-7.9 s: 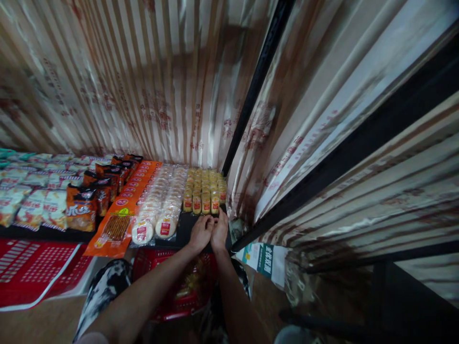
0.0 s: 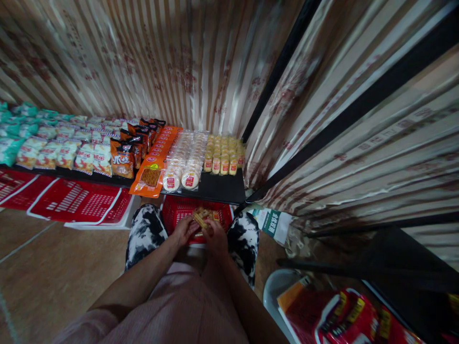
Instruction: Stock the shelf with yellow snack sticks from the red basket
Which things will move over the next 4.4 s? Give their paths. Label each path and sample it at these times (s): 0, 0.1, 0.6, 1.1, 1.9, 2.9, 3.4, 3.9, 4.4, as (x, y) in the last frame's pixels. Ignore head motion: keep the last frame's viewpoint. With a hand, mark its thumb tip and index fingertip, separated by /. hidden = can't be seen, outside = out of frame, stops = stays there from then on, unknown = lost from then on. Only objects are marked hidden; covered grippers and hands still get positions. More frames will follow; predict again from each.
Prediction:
yellow snack stick packet with red label: (201, 222) (201, 222) (199, 223) (200, 221) (204, 220) (209, 220) (212, 209) (219, 195) (230, 185)
left hand: (195, 217)/(195, 216) (195, 217)/(195, 216) (194, 217)/(195, 215) (194, 212)/(196, 213) (198, 219)/(198, 213) (207, 228)/(207, 218) (211, 220)/(211, 209) (218, 204)/(217, 196) (226, 190)/(227, 185)
right hand: (205, 228)/(204, 223) (205, 229)/(203, 223) (206, 231)/(201, 227) (208, 232)/(203, 229) (217, 224)/(211, 224) (220, 214)/(215, 210) (220, 210)/(220, 204) (225, 203)/(223, 198) (232, 195)/(235, 185)

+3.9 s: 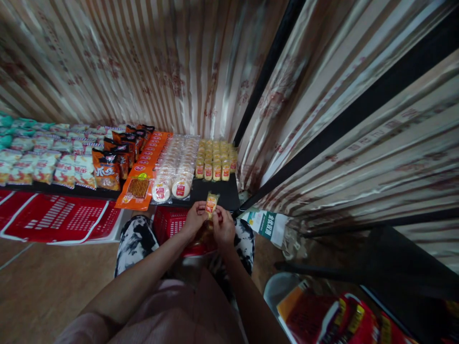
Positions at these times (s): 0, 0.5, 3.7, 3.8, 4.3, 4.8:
yellow snack stick packet with red label: (211, 204) (223, 192) (235, 166) (235, 166) stops
left hand: (210, 215)/(208, 205) (218, 198)/(219, 193) (236, 178)/(243, 173) (237, 177)/(244, 173) (235, 180)/(243, 176) (231, 189)/(238, 185)
right hand: (217, 213)/(215, 208) (224, 203)/(227, 193) (228, 182)/(231, 172) (229, 182)/(231, 173) (229, 183)/(231, 174) (227, 190)/(224, 182)

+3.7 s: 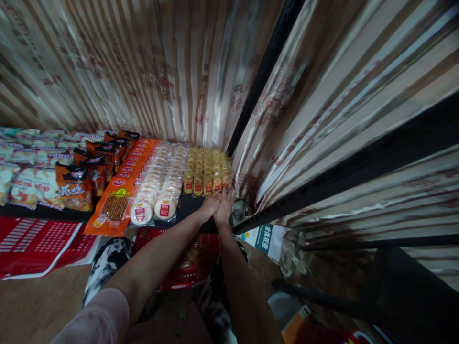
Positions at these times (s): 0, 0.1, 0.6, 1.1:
left hand: (228, 197)/(236, 191) (228, 196)/(236, 191) (226, 199)/(236, 194) (222, 210)/(230, 203)
right hand: (220, 198)/(223, 187) (220, 198)/(223, 187) (220, 199)/(224, 188) (218, 208)/(215, 198)

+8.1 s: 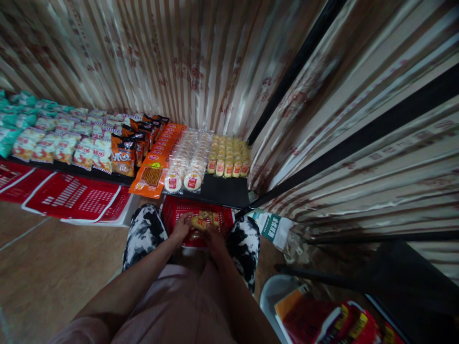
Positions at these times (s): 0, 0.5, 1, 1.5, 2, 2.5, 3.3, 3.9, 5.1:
yellow snack stick packet with red label: (199, 224) (199, 225) (202, 225) (207, 220) (209, 207) (213, 200) (215, 184) (215, 177) (213, 169)
left hand: (196, 221)/(194, 213) (193, 220)/(195, 217) (201, 222)/(200, 223) (208, 224)/(205, 222) (206, 211)/(207, 208) (208, 203)/(207, 199) (212, 193)/(212, 186) (215, 184)/(210, 176) unknown
right hand: (207, 227)/(205, 225) (207, 227)/(205, 221) (209, 223)/(206, 216) (211, 217)/(212, 210) (211, 214)/(211, 209) (215, 208)/(214, 202) (218, 193)/(218, 186) (215, 186)/(217, 178) (216, 183)/(215, 175)

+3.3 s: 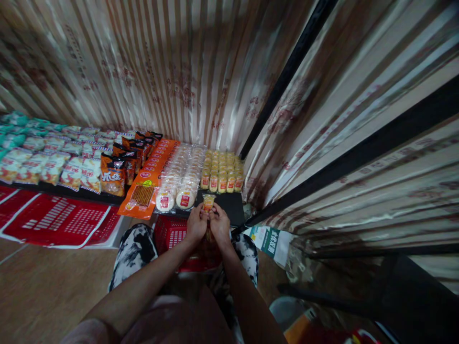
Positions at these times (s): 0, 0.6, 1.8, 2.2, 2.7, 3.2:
yellow snack stick packet with red label: (208, 203) (208, 195) (205, 186) stops
left hand: (204, 212)/(205, 203) (207, 202)/(203, 193) unknown
right hand: (211, 211)/(211, 203) (209, 203)/(211, 194) (209, 200)/(208, 191) (208, 201)/(207, 192) (207, 201)/(206, 192) (209, 204)/(208, 195)

